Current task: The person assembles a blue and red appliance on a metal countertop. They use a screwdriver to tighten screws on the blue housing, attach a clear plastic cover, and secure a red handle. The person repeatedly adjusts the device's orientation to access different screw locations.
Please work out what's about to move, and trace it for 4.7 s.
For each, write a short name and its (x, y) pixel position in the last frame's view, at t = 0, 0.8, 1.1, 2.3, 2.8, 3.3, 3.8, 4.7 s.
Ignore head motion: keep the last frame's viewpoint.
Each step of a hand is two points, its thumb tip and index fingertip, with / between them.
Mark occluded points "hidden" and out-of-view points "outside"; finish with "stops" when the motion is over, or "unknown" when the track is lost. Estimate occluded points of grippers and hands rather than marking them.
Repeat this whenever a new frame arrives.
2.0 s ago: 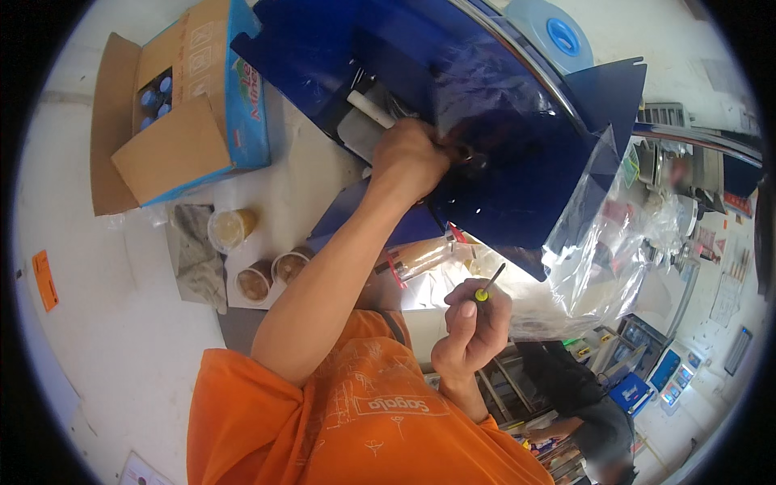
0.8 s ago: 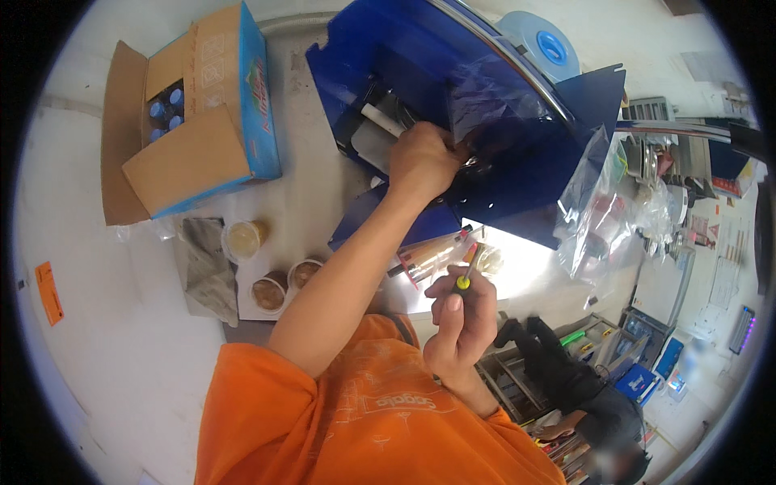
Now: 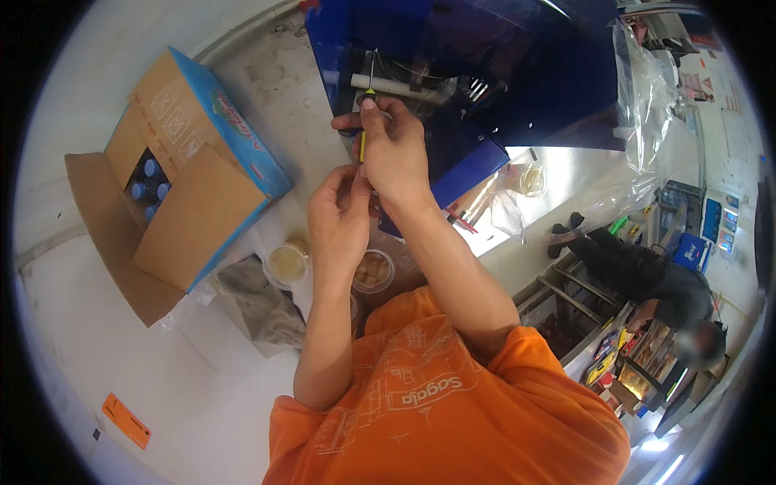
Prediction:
left hand: (366, 166)/(372, 171) (365, 168)/(367, 173) (367, 168)/(363, 169) (354, 169)/(341, 166) (359, 171)/(346, 168) (359, 170)/(344, 167) (364, 170)/(350, 164) (365, 167)/(349, 159)
right hand: (367, 103)/(360, 108) (366, 104)/(359, 110) (364, 103)/(362, 109) (359, 103)/(339, 121) (354, 102)/(343, 125) (355, 112)/(360, 129) (360, 104)/(356, 127) (371, 91)/(348, 105)

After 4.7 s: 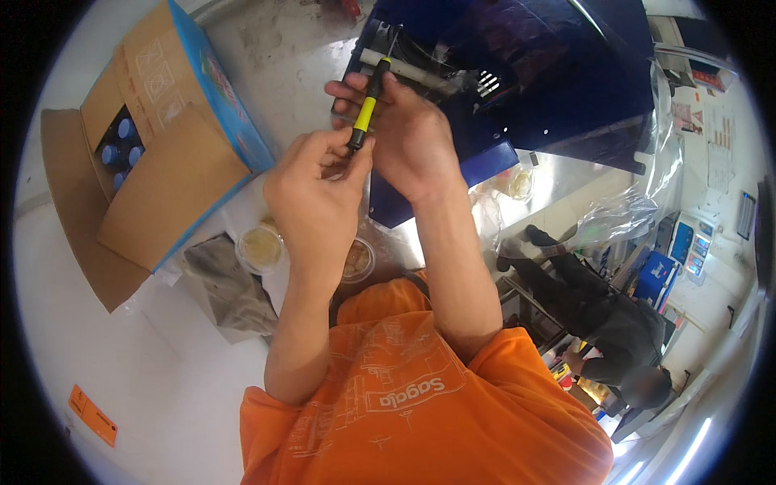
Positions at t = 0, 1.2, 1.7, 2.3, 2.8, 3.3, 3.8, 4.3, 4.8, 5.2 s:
yellow and black screwdriver: (375, 87) (371, 83) (374, 87) (373, 87) (364, 85) (485, 154) (494, 193) (458, 161) (472, 171) (530, 191)
blue panel with red control face: (463, 167) (463, 167) (463, 167) (463, 167) (463, 167) (463, 167) (417, 169) (392, 134) (396, 140) (424, 170)
left hand: (368, 149)/(351, 139) (356, 146)/(341, 134) (367, 153)/(354, 137) (365, 154)/(351, 137) (349, 148)/(336, 131) (455, 241)/(441, 185) (362, 208)/(348, 162) (331, 177)/(298, 108) (329, 172)/(319, 96) (369, 222)/(355, 178)
right hand: (387, 69)/(356, 81) (378, 76)/(365, 89) (372, 87)/(369, 106) (362, 83)/(356, 104) (358, 77)/(358, 105) (483, 154)/(477, 173) (486, 194)/(482, 188) (457, 165)/(450, 155) (470, 179)/(473, 172) (529, 207)/(545, 195)

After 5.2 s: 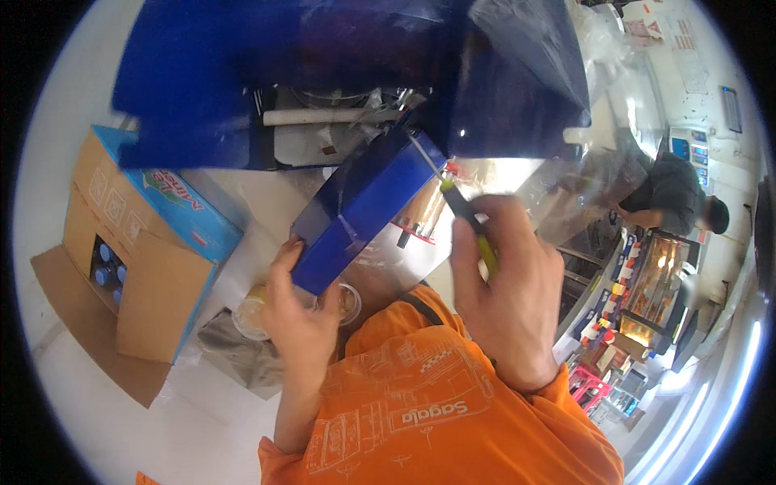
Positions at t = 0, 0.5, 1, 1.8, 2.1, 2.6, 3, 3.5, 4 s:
yellow and black screwdriver: (461, 206) (611, 106) (477, 178) (459, 190) (566, 216) (666, 164) (604, 169) (427, 113) (445, 115)
blue panel with red control face: (366, 206) (366, 193) (336, 179) (332, 183) (332, 183) (332, 183) (332, 183) (332, 183) (347, 181)
clear plastic sheet: (558, 133) (558, 133) (558, 133) (558, 133) (452, 103) (629, 66) hidden hidden hidden
left hand: (327, 275)/(296, 244) (327, 252)/(298, 218) (288, 225)/(259, 190) (361, 133)/(301, 104) (461, 155)/(437, 127) (664, 181)/(645, 95) (531, 286)/(559, 248) (313, 270)/(280, 257) (348, 271)/(323, 260)
right hand: (464, 225)/(480, 205) (576, 124)/(608, 103) (453, 213)/(474, 192) (456, 215)/(478, 190) (545, 233)/(556, 213) (613, 173)/(595, 138) (633, 177)/(634, 171) (435, 133)/(452, 121) (453, 123)/(475, 128)

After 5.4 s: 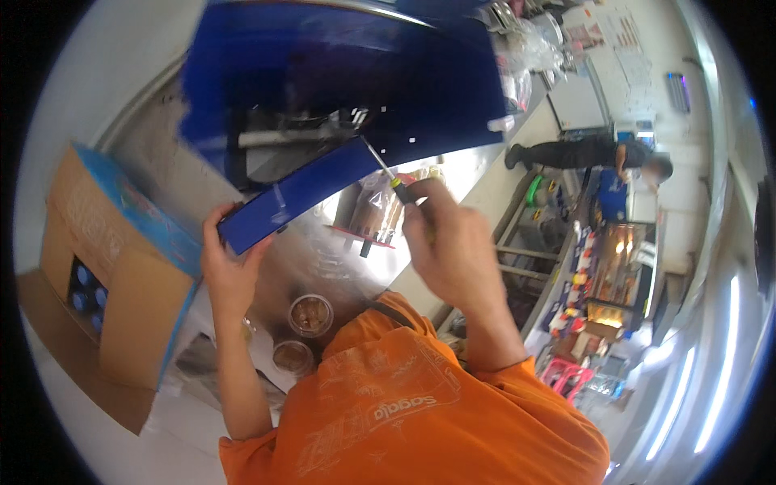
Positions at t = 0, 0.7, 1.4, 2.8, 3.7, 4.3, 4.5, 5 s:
yellow and black screwdriver: (403, 194) (354, 175) (357, 174) (356, 171) (356, 168) (356, 170) stops
blue panel with red control face: (298, 192) (237, 188) (238, 192) stops
left hand: (270, 240)/(231, 206) (228, 234)/(183, 193) (234, 235)/(183, 191) (230, 232)/(178, 187) stops
right hand: (408, 209)/(416, 195) (355, 189)/(358, 184) (357, 184)/(360, 182) (364, 168)/(347, 183) stops

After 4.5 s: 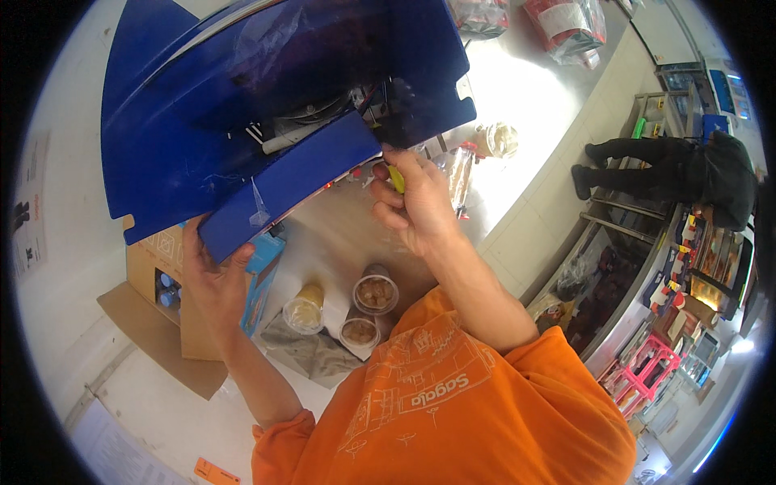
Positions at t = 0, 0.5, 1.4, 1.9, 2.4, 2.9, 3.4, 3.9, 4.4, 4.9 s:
yellow and black screwdriver: (387, 158) (384, 154) (392, 137) (391, 142) (387, 141) (384, 149) (402, 166) (426, 170) (424, 178) (413, 207)
blue panel with red control face: (289, 184) (289, 183) (291, 182) (290, 184) (290, 184) (286, 183) (296, 186) (287, 202) (279, 200) (288, 185)
left hand: (254, 245)/(209, 210) (256, 244)/(209, 210) (257, 242)/(211, 208) (254, 243)/(206, 208) (255, 244)/(208, 209) (254, 244)/(209, 210) (262, 248)/(210, 213) (273, 244)/(231, 213) (270, 242)/(227, 213) (266, 238)/(222, 210)
right hand: (392, 144)/(381, 164) (393, 145)/(379, 163) (388, 150)/(386, 166) (395, 157)/(392, 163) (384, 153)/(380, 167) (385, 149)/(379, 159) (404, 146)/(394, 159) (422, 143)/(412, 154) (420, 144)/(408, 155) (426, 204)/(426, 220)

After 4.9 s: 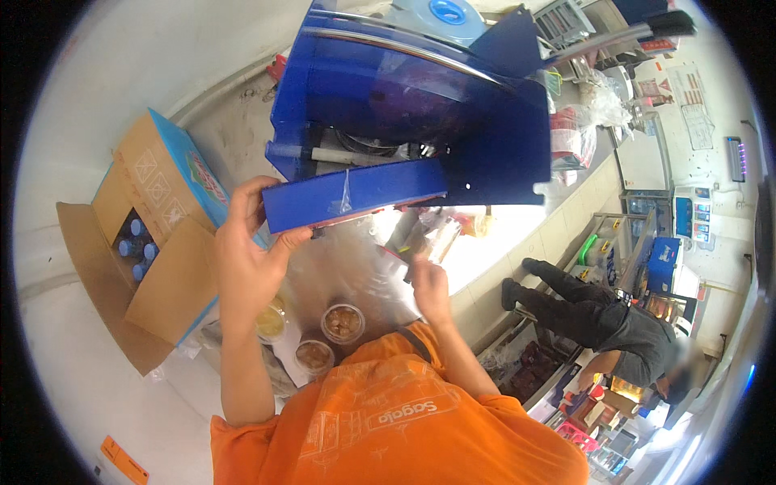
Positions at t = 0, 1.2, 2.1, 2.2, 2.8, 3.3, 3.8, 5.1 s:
yellow and black screwdriver: (400, 256) (364, 251) stops
blue panel with red control face: (355, 194) (376, 187) (380, 171) (382, 174) (368, 177) (348, 174) (355, 168) (385, 173)
left hand: (315, 229)/(275, 186) (346, 210)/(357, 196) (349, 179)/(361, 177) (350, 181)/(365, 179) (304, 202)/(318, 166) (340, 165)/(332, 151) (355, 155)/(337, 151) (316, 173)/(337, 141)
right hand: (414, 256)/(407, 270) (396, 205)/(373, 136) (396, 182)/(397, 115) (398, 180)/(398, 113) (493, 126)/(485, 116) (491, 162)/(508, 171) (495, 172)/(515, 171) (329, 157)/(315, 34)

